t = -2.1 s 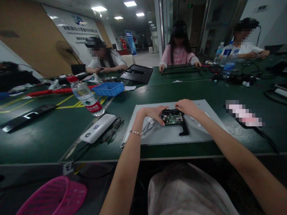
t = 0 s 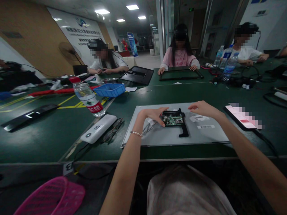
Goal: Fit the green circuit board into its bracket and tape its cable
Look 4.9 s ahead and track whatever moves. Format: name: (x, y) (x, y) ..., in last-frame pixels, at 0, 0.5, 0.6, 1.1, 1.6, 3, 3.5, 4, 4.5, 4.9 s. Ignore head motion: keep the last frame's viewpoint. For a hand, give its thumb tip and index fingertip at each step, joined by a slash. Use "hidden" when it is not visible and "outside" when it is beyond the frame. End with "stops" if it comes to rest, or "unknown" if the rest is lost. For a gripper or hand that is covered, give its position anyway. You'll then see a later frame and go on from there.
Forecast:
short white tape strip: (194, 119) (192, 119) (192, 120) (193, 120) (194, 120) (187, 119) stops
left hand: (164, 127)/(169, 107) (164, 127)/(170, 107) (164, 126)/(170, 107) (175, 111)/(176, 109) (175, 108)/(174, 110) (182, 114)/(189, 116) (181, 120)/(189, 124) (182, 119)/(189, 123) (170, 106)/(177, 104) (149, 116)/(147, 111)
right hand: (191, 110)/(188, 110) (193, 119)/(188, 117) (193, 119)/(189, 118) (194, 118)/(191, 119) (195, 118)/(193, 119) (189, 118)/(187, 119) (189, 120)/(186, 120) (190, 119)/(187, 120) (193, 114)/(190, 115) (192, 116)/(189, 118)

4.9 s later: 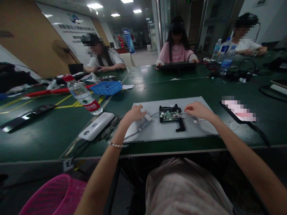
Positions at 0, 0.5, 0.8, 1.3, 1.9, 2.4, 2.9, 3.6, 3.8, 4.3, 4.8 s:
white tape strip: (148, 117) (149, 114) (150, 118) (152, 120) hidden hidden (153, 120) (151, 118) (151, 118) (146, 117) (145, 117)
short white tape strip: (183, 115) (183, 115) (183, 115) (183, 115) (183, 115) (183, 116) (184, 117) (192, 113) stops
left hand: (145, 112)/(143, 108) (144, 109)/(145, 110) (147, 114)/(147, 114) (155, 122)/(154, 117) (156, 126)/(154, 112) (153, 115)/(154, 112) (153, 118)/(154, 113) (148, 114)/(152, 111) (145, 112)/(149, 109) (140, 112)/(144, 111) (143, 111)/(145, 107)
right hand: (187, 111)/(185, 113) (187, 110)/(184, 111) (186, 106)/(183, 105) (187, 106)/(184, 106) (187, 106)/(184, 107) (184, 116)/(183, 116) (184, 117)/(183, 117) (193, 105)/(192, 99) (182, 106)/(180, 102) (174, 103)/(171, 104) (183, 103)/(180, 104)

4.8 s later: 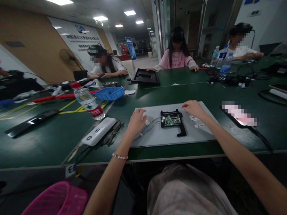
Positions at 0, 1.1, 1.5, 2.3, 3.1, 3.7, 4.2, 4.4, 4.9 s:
left hand: (145, 116)/(147, 112) (167, 122)/(165, 109) (167, 125)/(166, 109) stops
right hand: (184, 107)/(182, 108) (184, 109)/(182, 109) (184, 108)/(182, 109) (173, 106)/(171, 107) (167, 110)/(165, 113) stops

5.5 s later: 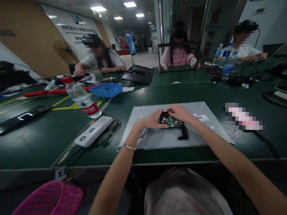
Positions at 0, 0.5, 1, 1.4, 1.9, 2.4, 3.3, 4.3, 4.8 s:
white tape strip: hidden hidden hidden hidden (144, 119) (144, 119) hidden (152, 125) (154, 126)
short white tape strip: (198, 116) (198, 116) (197, 114) (196, 116) (186, 121) stops
left hand: (167, 128)/(165, 109) (167, 127)/(164, 109) (167, 127)/(166, 109) (167, 127)/(165, 109) (178, 124)/(183, 115) (180, 125)/(185, 124) (154, 110)/(156, 106) (149, 120)/(150, 113) (153, 128)/(153, 126)
right hand: (169, 112)/(166, 112) (193, 112)/(189, 108) (197, 116)/(194, 111) (198, 116)/(196, 116) (188, 120)/(186, 120) (186, 121)/(183, 121) (189, 119)/(185, 120) (186, 116)/(182, 118) (187, 118)/(183, 120)

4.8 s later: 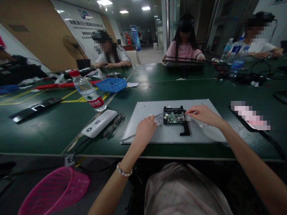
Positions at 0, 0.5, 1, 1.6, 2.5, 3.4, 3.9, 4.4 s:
short white tape strip: (187, 118) (188, 119) (189, 119) (188, 119) (196, 116) stops
left hand: (155, 123)/(155, 121) (155, 123)/(155, 117) (152, 120)/(154, 116) (153, 120)/(156, 117) (171, 106)/(171, 104) (170, 106)/(170, 107) (168, 101)/(169, 101) (164, 99)/(167, 99)
right hand: (189, 114)/(185, 116) (190, 115)/(186, 117) (193, 112)/(190, 112) (190, 119)/(188, 116) (197, 111)/(195, 111) (196, 112)/(194, 113) stops

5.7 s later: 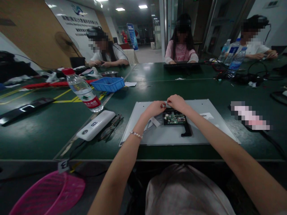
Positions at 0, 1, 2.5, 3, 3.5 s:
right hand: (169, 103)/(168, 104) (179, 105)/(176, 105) (180, 108)/(177, 109) (182, 108)/(177, 109) (190, 106)/(183, 104)

